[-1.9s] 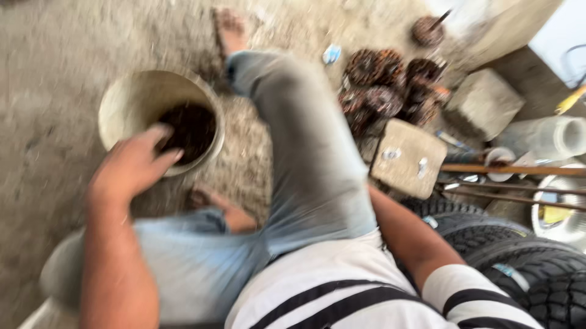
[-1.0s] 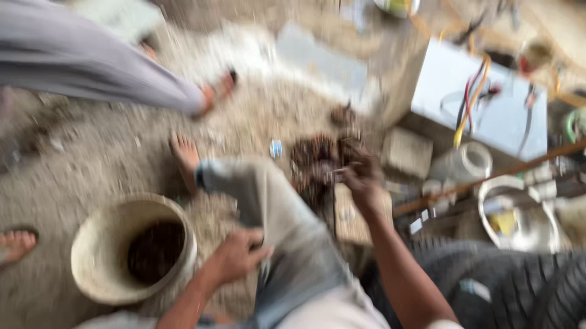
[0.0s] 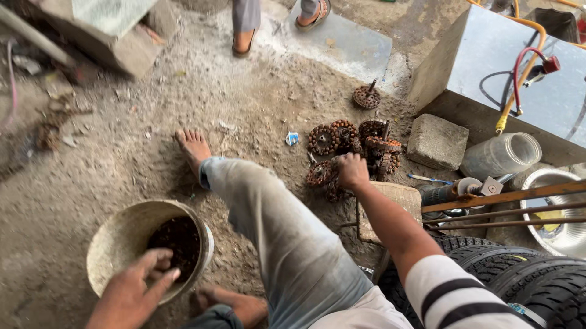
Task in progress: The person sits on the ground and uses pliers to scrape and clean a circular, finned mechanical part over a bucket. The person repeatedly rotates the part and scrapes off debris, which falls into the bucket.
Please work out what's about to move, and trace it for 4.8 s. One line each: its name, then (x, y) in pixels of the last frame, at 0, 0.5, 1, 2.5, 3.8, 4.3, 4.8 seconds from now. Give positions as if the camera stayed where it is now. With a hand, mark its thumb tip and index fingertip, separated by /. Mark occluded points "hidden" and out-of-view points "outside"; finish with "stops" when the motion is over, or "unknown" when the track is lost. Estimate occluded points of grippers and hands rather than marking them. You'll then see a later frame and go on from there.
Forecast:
round finned motor stator with shaft: (339, 168) (305, 140) (53, 268) outside outside (17, 321) (19, 316)
red-handled pliers: hidden (257, 218) (257, 218) (262, 220) (126, 305) (104, 307) (119, 297)
left hand: (177, 266)/(165, 249) (164, 271)/(158, 251) (65, 286)/(104, 263) outside outside/(6, 300) outside/(30, 291) (11, 314)/(40, 281)
right hand: (343, 169)/(344, 155) (326, 139)/(325, 134) (137, 211)/(130, 198) (247, 220)/(255, 204) (157, 316)/(154, 309) (134, 324)/(129, 308) (149, 323)/(139, 299)

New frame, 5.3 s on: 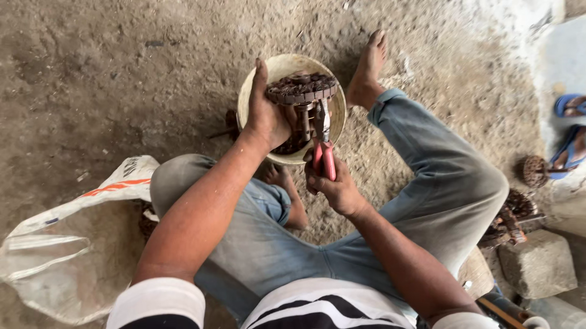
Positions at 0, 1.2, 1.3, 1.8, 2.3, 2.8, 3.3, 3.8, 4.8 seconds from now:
round finned motor stator with shaft: (301, 90) (292, 81) (297, 81) (280, 95) (281, 77) (279, 83) (274, 72) (282, 79) (293, 91)
red-handled pliers: (322, 143) (323, 140) (327, 140) (324, 148) (313, 148) (334, 122) (339, 126) (321, 144) (327, 149)
left hand: (255, 61)/(301, 67) (259, 58)/(279, 43) (268, 56)/(285, 40) (248, 66)/(262, 55) (239, 65)/(279, 60) (256, 63)/(265, 76) (242, 67)/(261, 54) (251, 77)/(272, 48) (262, 88)/(295, 37)
right hand: (311, 180)/(309, 159) (326, 163)/(325, 150) (329, 158)/(331, 147) (330, 167)/(335, 150) (327, 205)/(298, 184) (339, 138)/(359, 127) (333, 157)/(330, 144) (333, 182)/(299, 158) (341, 200)/(308, 162)

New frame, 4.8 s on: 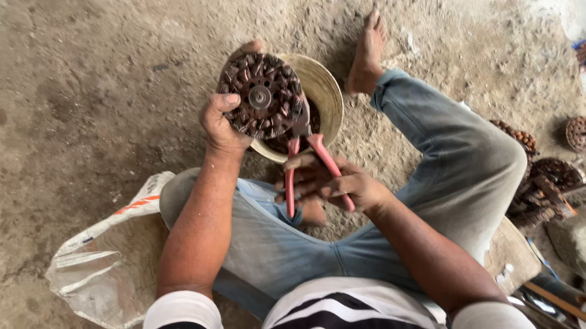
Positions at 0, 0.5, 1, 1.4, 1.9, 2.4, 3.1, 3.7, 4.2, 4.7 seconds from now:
round finned motor stator with shaft: (260, 95) (286, 94) (277, 107) (262, 95) (261, 98) (267, 95) (255, 108) (278, 110) (252, 91) (243, 93)
red-handled pliers: (305, 144) (323, 143) (316, 143) (317, 120) (305, 139) (307, 143) (307, 161) (315, 137) (310, 133) (309, 139)
left hand: (228, 98)/(253, 46) (264, 108)/(264, 53) (276, 108)/(263, 76) (228, 79)/(255, 85) (229, 99)/(251, 69) (243, 103)/(255, 64) (233, 96)/(253, 61) (247, 75)/(254, 79) (217, 80)/(240, 80) (200, 84)/(246, 83)
right hand: (325, 192)/(290, 160) (332, 183)/(323, 185) (311, 185)/(300, 183) (318, 155)/(315, 151) (316, 190)/(312, 192) (306, 190)/(283, 167) (311, 198)/(300, 198) (316, 150)/(324, 152) (321, 167)/(310, 145) (316, 173)/(305, 152)

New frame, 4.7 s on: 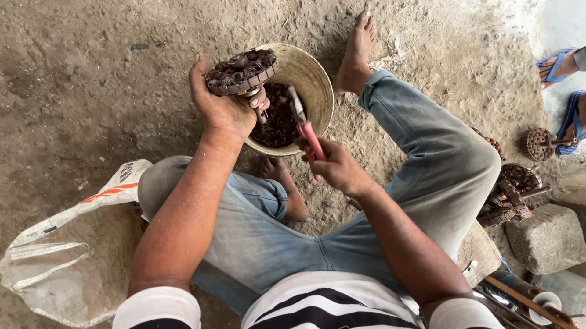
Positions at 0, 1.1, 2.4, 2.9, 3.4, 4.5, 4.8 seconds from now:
round finned motor stator with shaft: (242, 72) (248, 89) (244, 83) (234, 84) (229, 88) (227, 90) (230, 96)
red-handled pliers: (305, 128) (293, 134) (293, 128) (275, 148) (271, 137) (288, 138) (286, 141)
left hand: (195, 57)/(245, 62) (221, 60)/(271, 67) (214, 64)/(238, 49) (209, 72)/(234, 60) (206, 76)/(233, 71) (215, 64)/(225, 67) (222, 60)/(232, 69)
right hand: (310, 163)/(299, 141) (301, 162)/(294, 142) (297, 154)/(305, 145) (277, 188)/(268, 176) (275, 178)/(265, 148) (308, 169)/(301, 139) (309, 170)/(301, 138)

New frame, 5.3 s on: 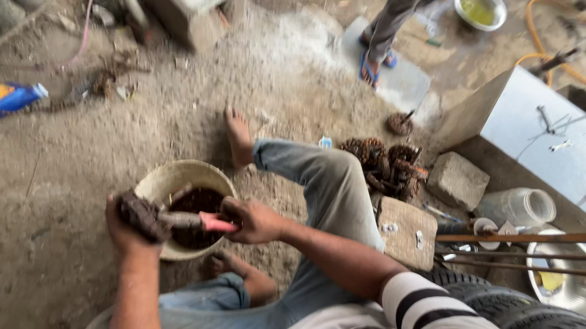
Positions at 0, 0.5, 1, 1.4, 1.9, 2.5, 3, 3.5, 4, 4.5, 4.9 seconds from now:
round finned motor stator with shaft: (142, 218) (136, 207) (152, 211) (162, 210) (143, 215) (128, 212) (160, 211) (171, 214) (169, 217) (148, 213) (150, 205)
red-handled pliers: (201, 221) (205, 213) (201, 221) (212, 210) (215, 234) (198, 230) (212, 220) (215, 218) (221, 240) (201, 261) (214, 223)
left hand: (109, 207)/(128, 219) (97, 203)/(132, 204) (110, 194)/(140, 191) (137, 186)/(140, 212) (105, 195)/(115, 223) (75, 210)/(105, 214) (125, 195)/(154, 193) (147, 188)/(165, 199) (139, 189)/(148, 217) (85, 207)/(129, 207) (108, 194)/(136, 191)
right hand: (228, 245)/(221, 225) (220, 243)/(211, 228) (215, 245)/(200, 229) (228, 221)/(218, 204) (228, 257)/(231, 254) (214, 265)/(208, 260) (223, 239)/(211, 221) (223, 229)/(209, 207) (228, 265)/(234, 259) (206, 278)/(214, 287) (220, 246)/(226, 245)

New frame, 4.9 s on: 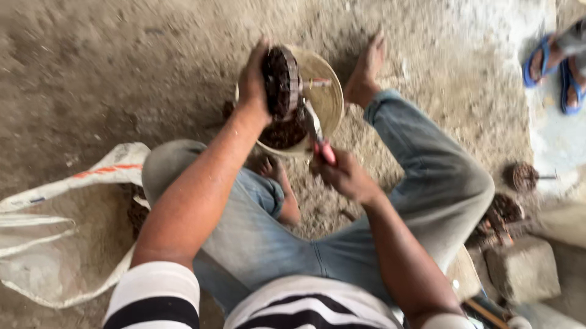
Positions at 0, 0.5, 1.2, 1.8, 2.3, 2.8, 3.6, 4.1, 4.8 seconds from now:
round finned motor stator with shaft: (282, 83) (287, 101) (281, 118) (271, 75) (277, 66) (279, 69) (277, 76) (299, 81) (280, 85)
red-handled pliers: (320, 143) (326, 142) (291, 179) (310, 146) (304, 139) (309, 129) (309, 133) (309, 138) (306, 142)
left hand: (260, 44)/(281, 61) (282, 58)/(293, 78) (274, 64)/(280, 85) (235, 56)/(257, 48) (237, 31)/(259, 29) (240, 39)/(259, 44) (242, 42)/(246, 73) (293, 51)/(279, 62) (257, 46)/(276, 56)
right hand: (311, 166)/(314, 169) (324, 157)/(327, 131) (283, 195)/(282, 186) (291, 169)/(283, 171) (293, 168)/(290, 152) (294, 153)/(295, 140) (300, 157)/(299, 149) (308, 145)/(300, 139) (299, 161)/(293, 145)

